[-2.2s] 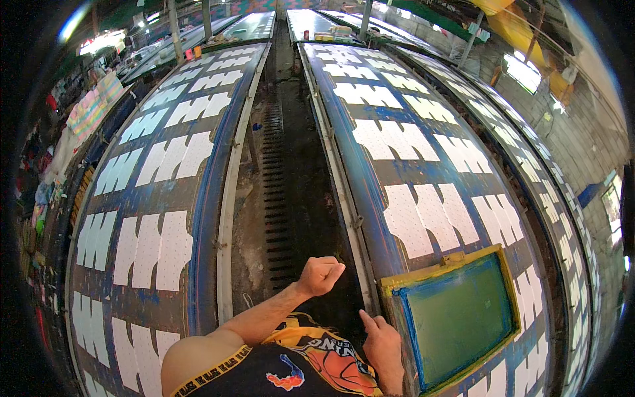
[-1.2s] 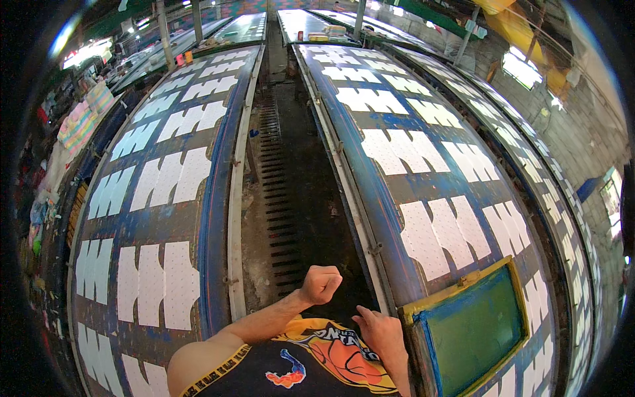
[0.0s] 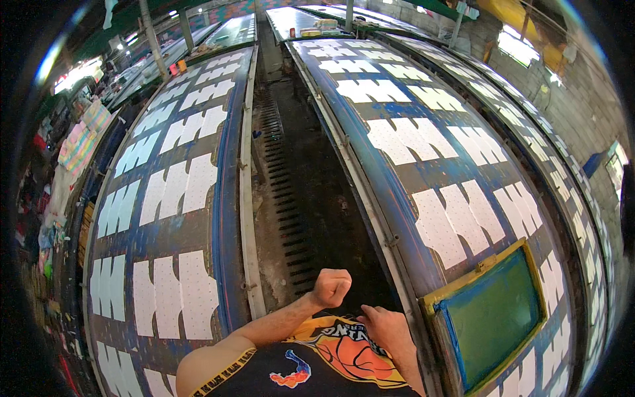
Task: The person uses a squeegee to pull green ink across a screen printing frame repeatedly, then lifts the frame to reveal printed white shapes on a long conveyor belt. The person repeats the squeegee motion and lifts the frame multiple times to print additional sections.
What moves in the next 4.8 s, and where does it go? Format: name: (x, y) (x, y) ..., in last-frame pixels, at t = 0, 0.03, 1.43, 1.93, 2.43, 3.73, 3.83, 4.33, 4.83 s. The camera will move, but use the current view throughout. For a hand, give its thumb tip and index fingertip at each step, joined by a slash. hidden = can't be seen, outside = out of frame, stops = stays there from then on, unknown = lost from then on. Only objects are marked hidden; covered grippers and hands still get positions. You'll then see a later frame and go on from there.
yellow screen printing frame with green mesh: (489, 318) (489, 318) (489, 318) (489, 318) (489, 318) (489, 320) (489, 320) (490, 319) (506, 337)
paint-stained wooden squeegee: (443, 352) (443, 352) (443, 352) (443, 352) (443, 352) (443, 352) (443, 352) (442, 357) (462, 380)
left hand: (350, 281)/(343, 289) (348, 280)/(342, 288) (401, 300)/(390, 310) (461, 345)/(449, 349) (504, 310)/(494, 312) (486, 255)/(483, 247) (486, 255)/(483, 247) (486, 256)/(483, 247) (506, 265)/(503, 256)
right hand: (360, 319)/(364, 309) (360, 319)/(364, 308) (398, 342)/(402, 332) (446, 379)/(452, 365) outside (459, 390)/(468, 391) (458, 391)/(467, 392) (464, 391)/(469, 392) outside

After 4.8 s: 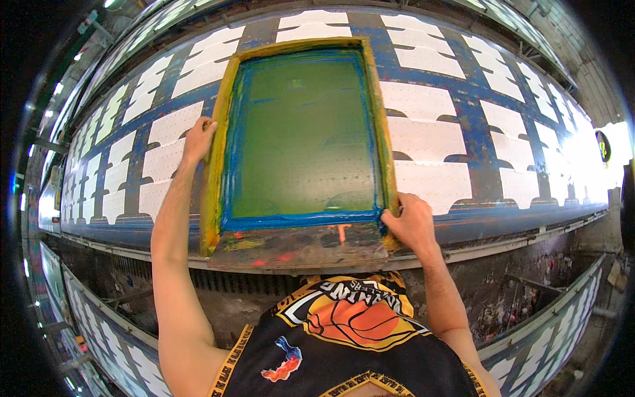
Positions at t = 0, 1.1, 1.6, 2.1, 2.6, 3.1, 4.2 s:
yellow screen printing frame with green mesh: (300, 142) (410, 147) (409, 153) (404, 159) (411, 162) (415, 166) (407, 163)
paint-stained wooden squeegee: (298, 247) (428, 244) (426, 244) (429, 247) (428, 237) (428, 228) (414, 93)
left hand: (215, 123)/(209, 121) (339, 123)/(327, 118) (339, 124)/(327, 122) (339, 118)/(329, 117) (349, 121)/(339, 117) (351, 121)/(342, 119) (342, 123)/(335, 126)
right hand: (387, 211)/(396, 204) (480, 215)/(483, 203) (480, 217)/(485, 203) (445, 259)/(437, 242) (454, 240)/(443, 224) (452, 234)/(441, 217) (419, 97)/(416, 91)

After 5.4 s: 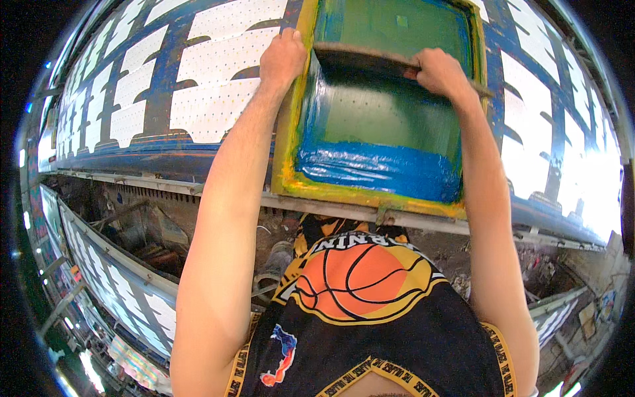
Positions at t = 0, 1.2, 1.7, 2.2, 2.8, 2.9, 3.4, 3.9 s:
yellow screen printing frame with green mesh: (385, 104) (383, 85) (398, 86) (403, 80) (523, 126) (528, 134) (524, 143) (509, 136)
paint-stained wooden squeegee: (399, 69) (378, 196) (377, 199) (381, 205) (513, 222) (517, 225) stops
left hand: (297, 32)/(291, 35) (291, 31)/(280, 30) (284, 34)/(274, 35) (274, 36)/(268, 34) (456, 59)/(442, 47) (470, 70)/(457, 58) (478, 82)/(465, 70) (479, 79)/(461, 71)
right hand: (413, 72)/(416, 67) (407, 221)/(401, 200) (457, 179)/(467, 164) (471, 182)/(486, 161) (542, 200)/(548, 186) (544, 203)/(550, 190) (541, 205)/(546, 193) (530, 238)/(532, 223)

